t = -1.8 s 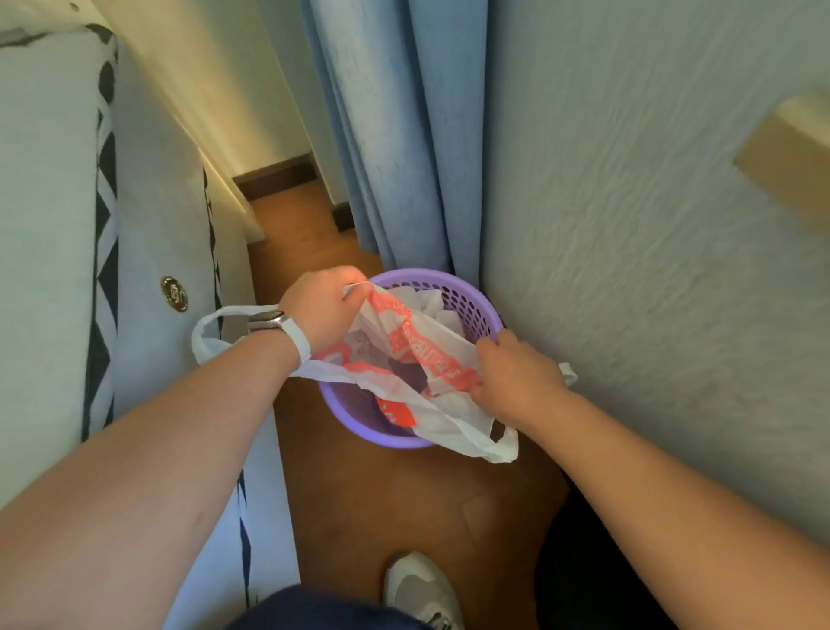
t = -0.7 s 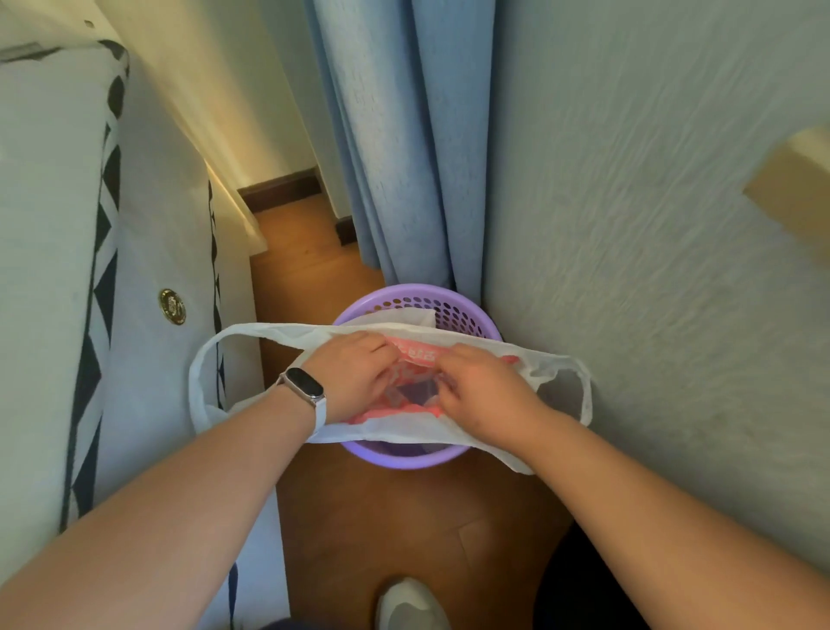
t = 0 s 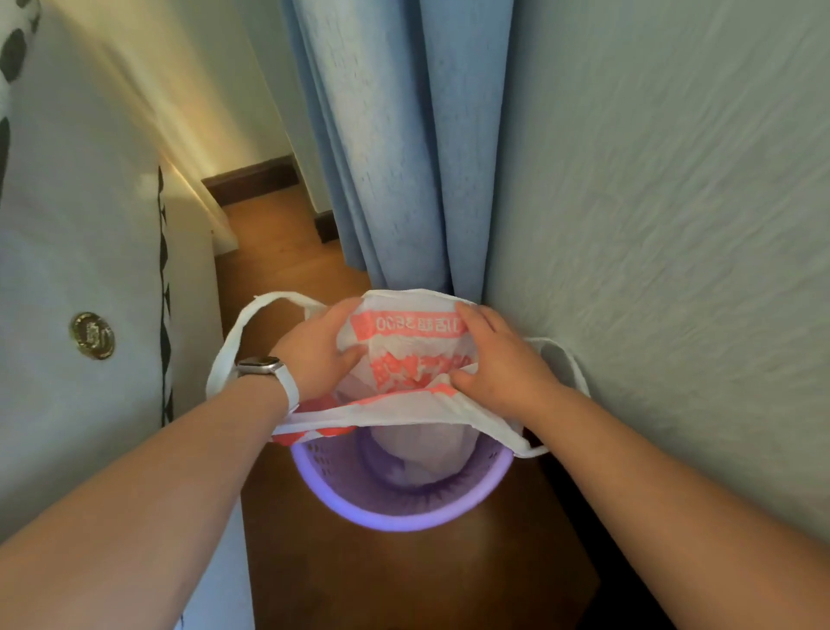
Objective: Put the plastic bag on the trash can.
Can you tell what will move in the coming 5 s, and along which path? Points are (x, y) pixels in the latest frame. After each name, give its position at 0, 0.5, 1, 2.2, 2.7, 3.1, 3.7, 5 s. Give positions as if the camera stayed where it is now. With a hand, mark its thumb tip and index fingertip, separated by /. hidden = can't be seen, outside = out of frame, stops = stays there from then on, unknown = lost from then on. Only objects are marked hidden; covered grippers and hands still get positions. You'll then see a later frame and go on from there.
white plastic bag with red print: (406, 370) (403, 380) (398, 390) (387, 401) (398, 394) (394, 379) (397, 390) (410, 413)
purple perforated trash can: (402, 435) (402, 435) (402, 435) (402, 435) (402, 435) (402, 435) (402, 435) (406, 405)
left hand: (364, 345)/(357, 298) (339, 359)/(330, 338) (380, 450)/(385, 439) (352, 498)/(331, 506) (388, 377)/(383, 330) (371, 342)/(363, 285) (338, 318)/(336, 298) (370, 312)/(376, 291)
right hand: (449, 371)/(459, 299) (464, 362)/(470, 334) (457, 476)/(445, 406) (493, 472)/(509, 488) (447, 386)/(436, 341) (439, 349)/(425, 286) (457, 319)/(464, 310) (433, 279)/(438, 290)

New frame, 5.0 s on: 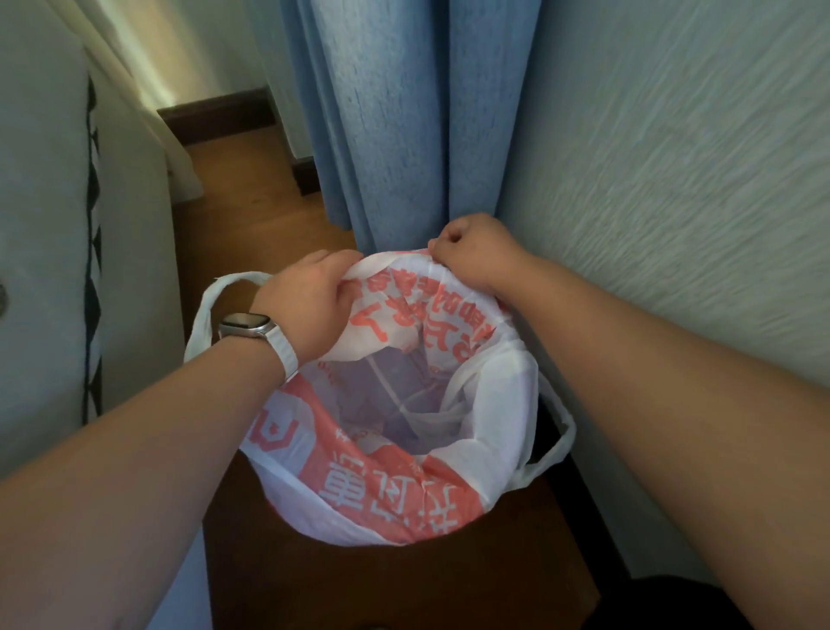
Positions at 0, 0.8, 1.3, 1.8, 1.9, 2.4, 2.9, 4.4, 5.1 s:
white plastic bag with red print: (396, 396) (383, 409) (381, 399) (361, 381) (352, 376) (351, 383) (390, 354) (460, 320) (450, 299)
purple perforated trash can: (396, 399) (387, 443) outside outside outside outside hidden hidden hidden
left hand: (353, 277)/(361, 252) (315, 297)/(306, 285) (453, 493)/(435, 452) (368, 502)/(377, 490) (349, 494)/(362, 475) (435, 481)/(415, 460) (357, 396)/(374, 386) (366, 300)/(367, 310) (418, 293)/(402, 278)
right hand: (429, 241)/(434, 255) (452, 308)/(450, 293) (503, 376)/(506, 324) (469, 409)/(487, 358) (459, 405)/(482, 356) (467, 437)/(442, 375) (427, 412)/(421, 345) (575, 283)/(558, 268) (491, 296)/(497, 257)

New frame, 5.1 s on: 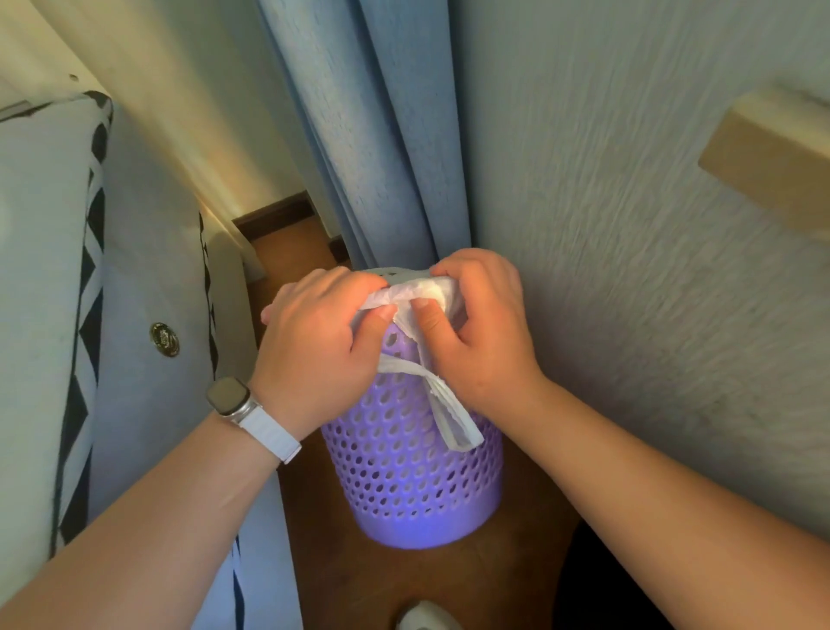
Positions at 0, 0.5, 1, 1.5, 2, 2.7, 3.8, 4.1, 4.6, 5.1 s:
white plastic bag with red print: (405, 299) (412, 293) (405, 304) (411, 299) (412, 311) (418, 297) (421, 296) (422, 295) (419, 292) (426, 291)
purple perforated trash can: (411, 426) (418, 431) (407, 424) (424, 429) (424, 428) (441, 422) (441, 432) (423, 412) (419, 424) (420, 415)
left hand: (384, 295)/(382, 293) (375, 290)/(375, 291) (379, 303)/(389, 297) (380, 293)/(386, 293) (402, 308)/(412, 289) (390, 307)/(392, 288) (392, 305)/(398, 292) (409, 303)/(414, 284) (369, 288)/(376, 286) (408, 299)/(412, 278)
right hand: (423, 294)/(431, 277) (456, 284)/(462, 281) (416, 308)/(424, 278) (449, 279)/(458, 281) (413, 303)/(427, 290) (452, 290)/(459, 282) (451, 288)/(458, 288) (427, 294)/(435, 292) (459, 284)/(459, 273) (435, 289)/(442, 281)

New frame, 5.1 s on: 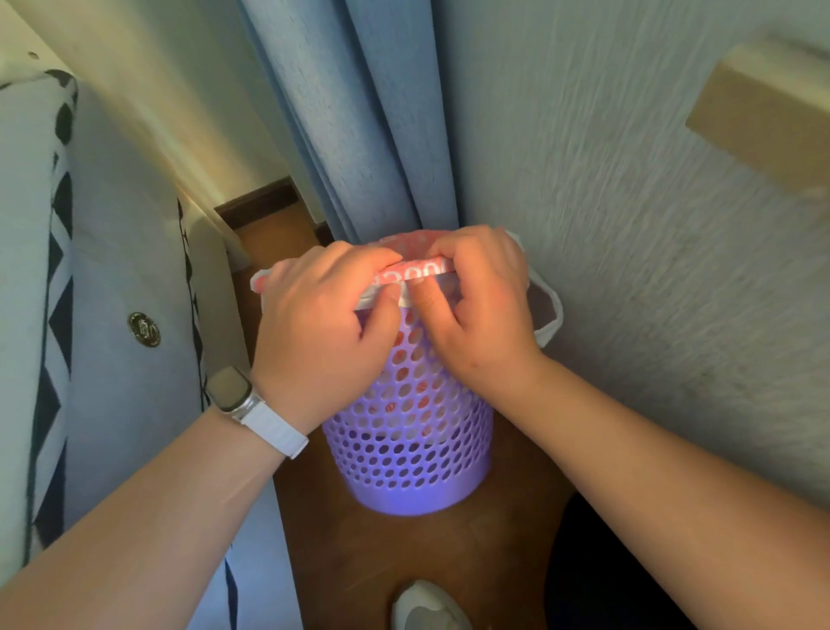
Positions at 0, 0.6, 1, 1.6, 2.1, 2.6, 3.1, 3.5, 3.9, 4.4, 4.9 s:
white plastic bag with red print: (410, 270) (402, 274) (411, 271) (406, 292) (410, 288) (397, 295) (404, 282) (387, 281) (388, 275) (400, 274) (397, 281)
purple perforated trash can: (407, 396) (404, 405) (411, 401) (395, 405) (410, 411) (396, 415) (407, 405) (388, 411) (394, 413) (399, 393) (408, 401)
left hand: (391, 278)/(395, 257) (347, 269)/(361, 272) (399, 281)/(404, 252) (341, 272)/(353, 276) (389, 280)/(400, 264) (341, 280)/(359, 277) (372, 276)/(379, 247) (348, 276)/(358, 276) (343, 268)/(357, 275) (390, 279)/(388, 262) (345, 265)/(346, 277)
right hand: (419, 267)/(426, 260) (447, 261)/(448, 258) (420, 268)/(425, 263) (436, 270)/(437, 254) (409, 274)/(420, 267) (423, 282)/(425, 248) (434, 258)/(444, 259) (396, 285)/(410, 257) (421, 268)/(426, 262) (413, 275)/(429, 272) (423, 262)/(434, 251)

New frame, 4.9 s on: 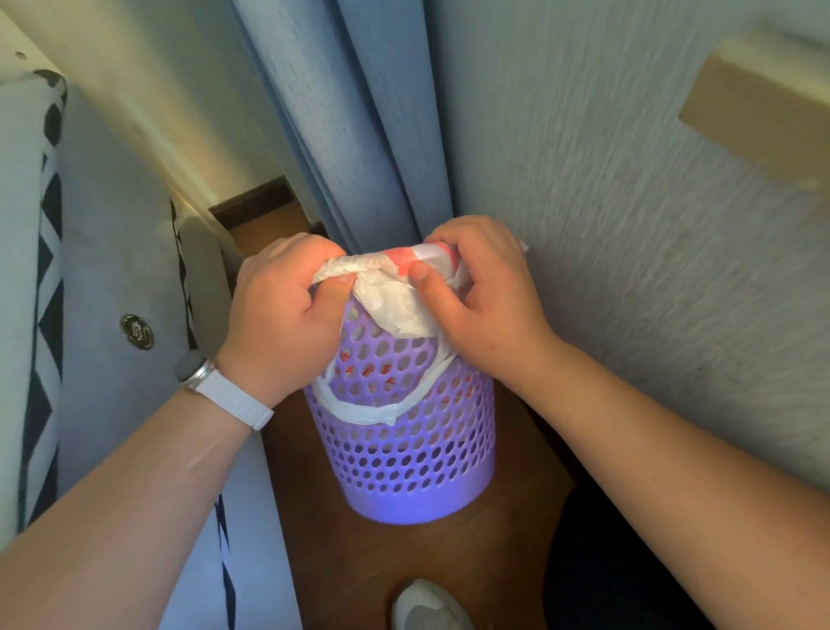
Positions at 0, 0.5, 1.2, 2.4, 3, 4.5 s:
left hand: (339, 264)/(340, 277) (377, 273)/(377, 245) (333, 272)/(342, 279) (350, 268)/(355, 271) (370, 279)/(362, 286) (353, 271)/(352, 286)
right hand: (417, 261)/(428, 249) (411, 266)/(426, 258) (416, 272)/(418, 250) (428, 261)/(430, 260) (403, 285)/(410, 260) (428, 265)/(431, 263)

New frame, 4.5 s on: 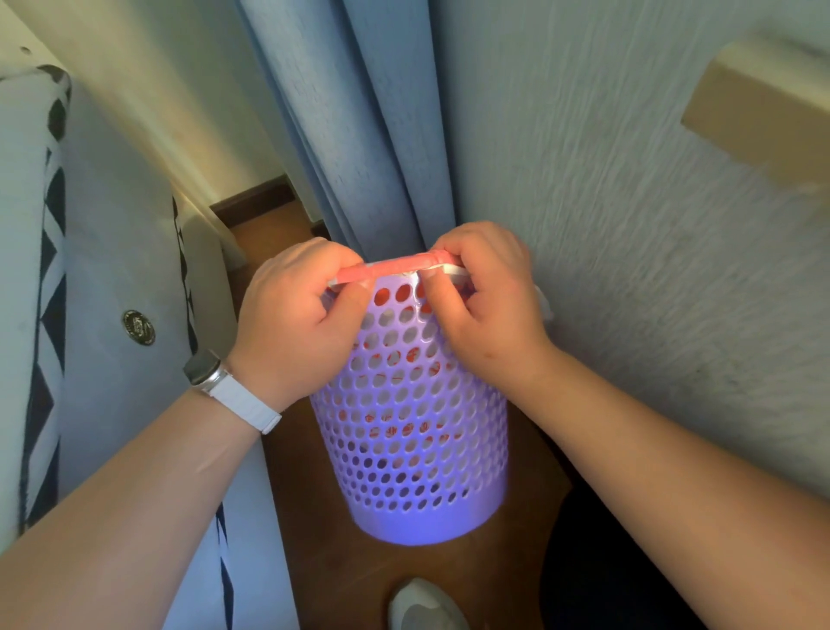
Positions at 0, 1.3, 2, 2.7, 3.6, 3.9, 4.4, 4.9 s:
white plastic bag with red print: (394, 268) (398, 274) (390, 278) (400, 273) (402, 277) (403, 274) (417, 274) (400, 278)
purple perforated trash can: (411, 409) (407, 404) (402, 414) (400, 390) (409, 396) (409, 404) (435, 386) (413, 388)
left hand: (355, 269)/(354, 285) (405, 277)/(394, 259) (372, 278)/(351, 292) (361, 276)/(365, 275) (367, 276)/(368, 274) (342, 268)/(348, 272) (403, 291)/(390, 256) (353, 275)/(353, 291)
right hand: (430, 264)/(433, 263) (410, 279)/(412, 263) (423, 278)/(422, 256) (407, 286)/(411, 257) (411, 288)/(419, 256) (423, 281)/(438, 225) (434, 271)/(444, 261) (424, 277)/(433, 255)

